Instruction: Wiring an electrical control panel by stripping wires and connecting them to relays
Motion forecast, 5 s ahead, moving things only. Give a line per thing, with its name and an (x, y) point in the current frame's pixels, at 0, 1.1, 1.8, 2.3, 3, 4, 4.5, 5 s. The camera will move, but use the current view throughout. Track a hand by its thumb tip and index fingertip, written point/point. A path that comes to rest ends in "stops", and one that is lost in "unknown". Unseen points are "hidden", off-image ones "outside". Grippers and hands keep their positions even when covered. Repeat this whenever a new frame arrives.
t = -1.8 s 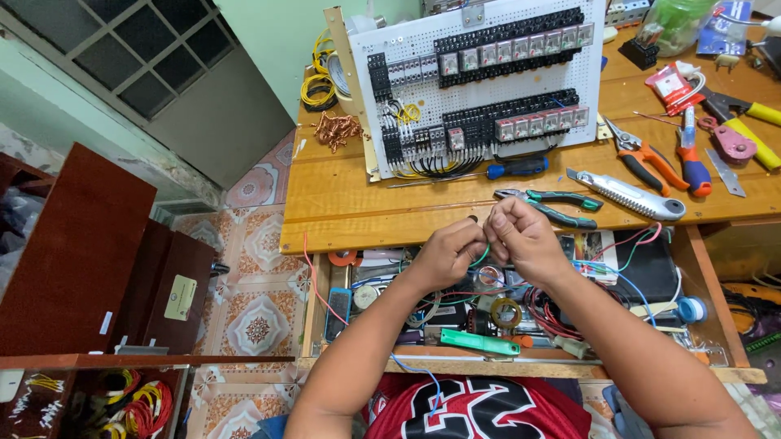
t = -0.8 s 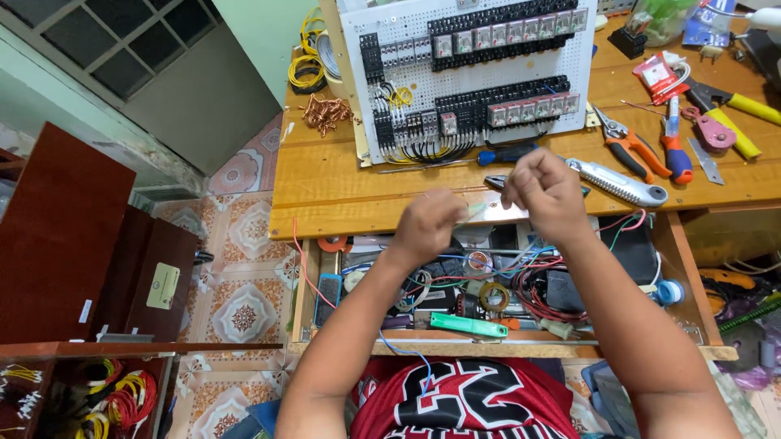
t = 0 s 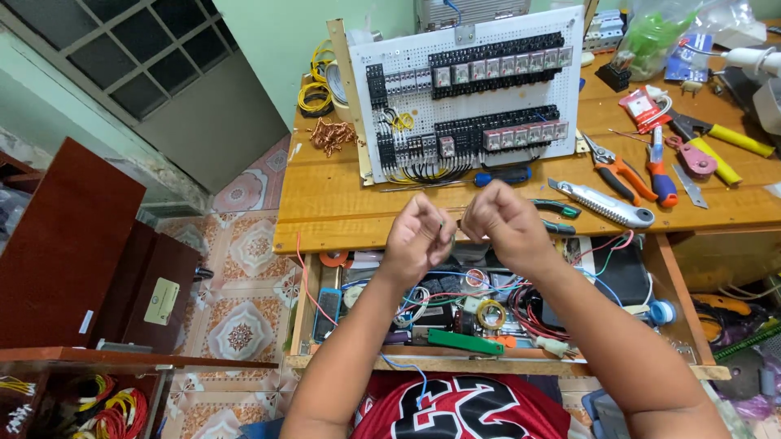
long green wire: (453, 244) (455, 247) (453, 244) (455, 257) (458, 254) (457, 252) (461, 259) (433, 264)
left hand: (438, 211)/(435, 217) (439, 221)/(442, 228) (419, 212)/(418, 217) (444, 224)/(445, 232) (440, 224)/(440, 236) (433, 222)/(450, 225) (423, 217)/(447, 226) (392, 205)/(409, 221)
right hand: (476, 204)/(481, 218) (459, 241)/(450, 237) (482, 237)/(475, 241) (463, 257)/(455, 267) (474, 248)/(466, 261) (486, 214)/(475, 223) (480, 211)/(473, 227) (452, 220)/(454, 239)

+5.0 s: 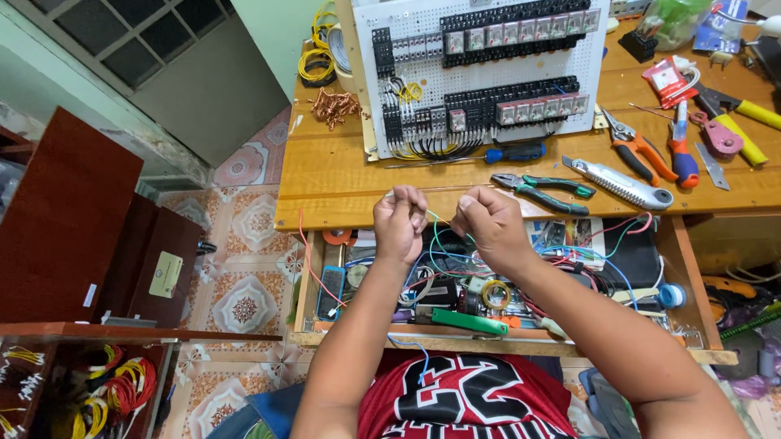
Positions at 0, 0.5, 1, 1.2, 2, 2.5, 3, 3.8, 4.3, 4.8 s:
long green wire: (439, 244) (444, 230) (442, 231) (442, 229) (517, 215) (548, 223) (525, 212) (484, 224) (474, 229) (480, 231)
short piece of green wire insulation: (421, 210) (349, 149) (284, 116) (246, 109) hidden hidden hidden hidden hidden hidden
left hand: (397, 182)/(415, 199) (330, 137)/(357, 139) (294, 113)/(310, 119) (254, 108)/(257, 116) (389, 109)/(393, 99) (551, 216)/(551, 202) (511, 206)/(511, 197) (490, 200)/(490, 196) (477, 190)/(477, 189) (487, 198)/(487, 193)
right hand: (461, 199)/(461, 218) (574, 167)/(580, 197) (549, 174)/(553, 202) (547, 172)/(548, 195) (563, 160)/(554, 185) (611, 134)/(596, 152) (598, 146)/(581, 156) (509, 186)/(509, 182) (538, 164)/(537, 159) (490, 201)/(488, 176)

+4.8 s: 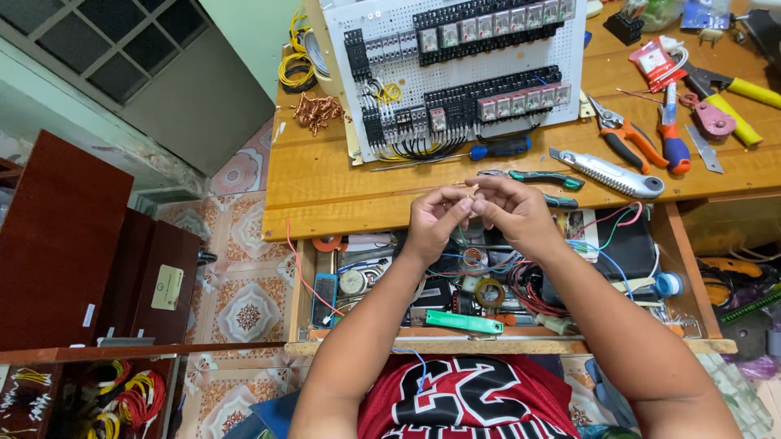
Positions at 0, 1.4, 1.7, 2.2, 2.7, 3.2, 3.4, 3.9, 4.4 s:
long green wire: (466, 234) (473, 231) (464, 230) (462, 233) (477, 241) (495, 243) (502, 235) stops
left hand: (472, 201)/(472, 195) (480, 204)/(480, 202) (464, 191)/(465, 191) (460, 196)/(458, 193) (480, 221)/(472, 218) (489, 232)/(482, 229) (494, 226)/(487, 223) (497, 224)/(485, 215) (493, 223)/(491, 222)
right hand: (474, 203)/(471, 178) (492, 189)/(488, 186) (486, 194)/(482, 199) (485, 197)/(481, 205) (499, 185)/(492, 195) (502, 186)/(497, 200) (502, 184)/(502, 194) (507, 178)/(500, 190) (505, 176)/(502, 191)

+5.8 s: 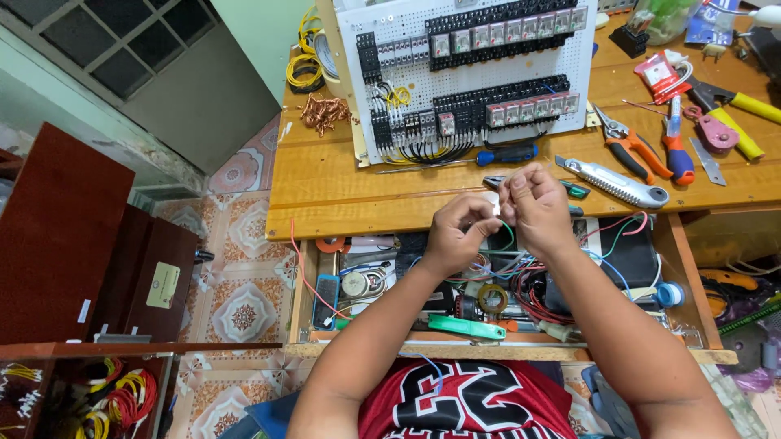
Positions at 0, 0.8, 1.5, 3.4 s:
long green wire: (509, 234) (507, 226) (506, 237) (220, 293)
thin red wire: (304, 277) (304, 277) (304, 277) (412, 216)
left hand: (500, 217)/(492, 219) (499, 238)/(510, 206) (503, 258)/(507, 252) unknown
right hand: (514, 170)/(513, 185) (541, 161)/(537, 176) (525, 170)/(521, 182) (475, 239)/(495, 239)

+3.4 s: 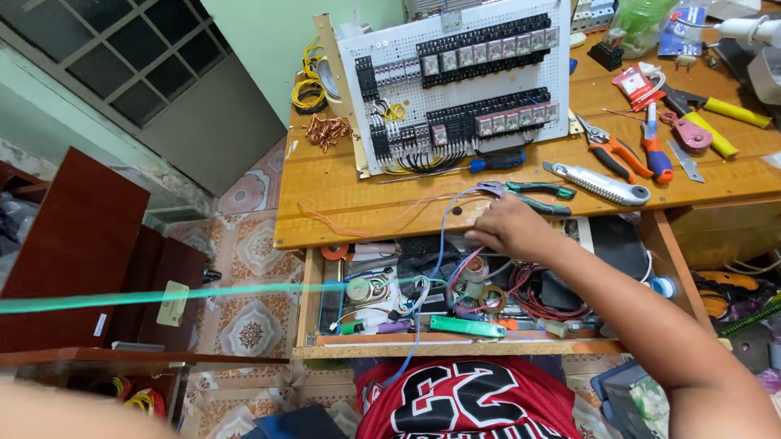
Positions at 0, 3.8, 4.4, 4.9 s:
long green wire: (232, 290) (583, 212) (550, 216) (558, 213)
thin red wire: (409, 216) (450, 159) stops
right hand: (468, 235)/(487, 234) (760, 213)/(765, 201) (434, 229)/(435, 187) (456, 206)/(456, 208)

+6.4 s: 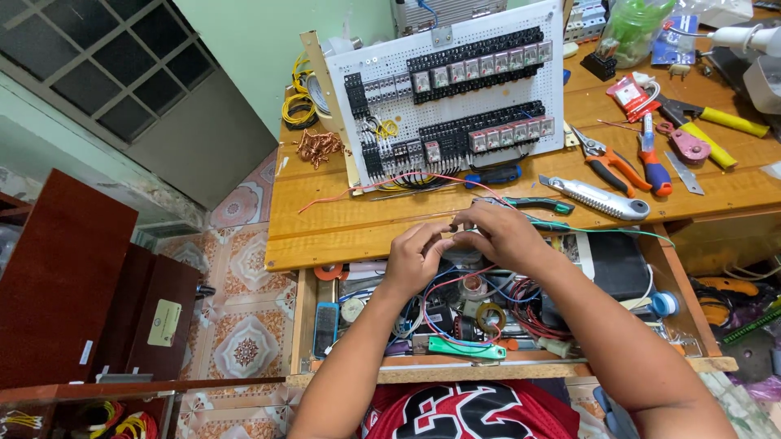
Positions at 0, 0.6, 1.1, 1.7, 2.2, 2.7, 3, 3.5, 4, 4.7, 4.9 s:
long green wire: (571, 228) (571, 227) (569, 228) (555, 234) (557, 234) (532, 229) (510, 222) (511, 226) (507, 222) (459, 224) (459, 220)
green and black pliers: (527, 209) (527, 209) (527, 209) (527, 209) (527, 209) (527, 209) (516, 212) (524, 211) (566, 187) (493, 199) (483, 222)
left hand: (451, 238)/(451, 228) (447, 236)/(448, 229) (451, 246)/(455, 239) (449, 242)/(454, 238) (441, 237)/(451, 240) (412, 224)/(420, 225) (419, 224)/(428, 229) (417, 222)/(427, 226) (384, 211)/(394, 209) (340, 215)/(345, 209) (419, 221)/(419, 219)
right hand: (456, 237)/(454, 223) (463, 227)/(465, 224) (463, 231)/(463, 233) (458, 231)/(457, 232) (454, 230)/(455, 226) (573, 171)/(582, 167) (533, 238)/(542, 215) (552, 248)/(557, 219) (572, 224)/(609, 194) (497, 217)/(502, 204) (483, 238)/(495, 229)

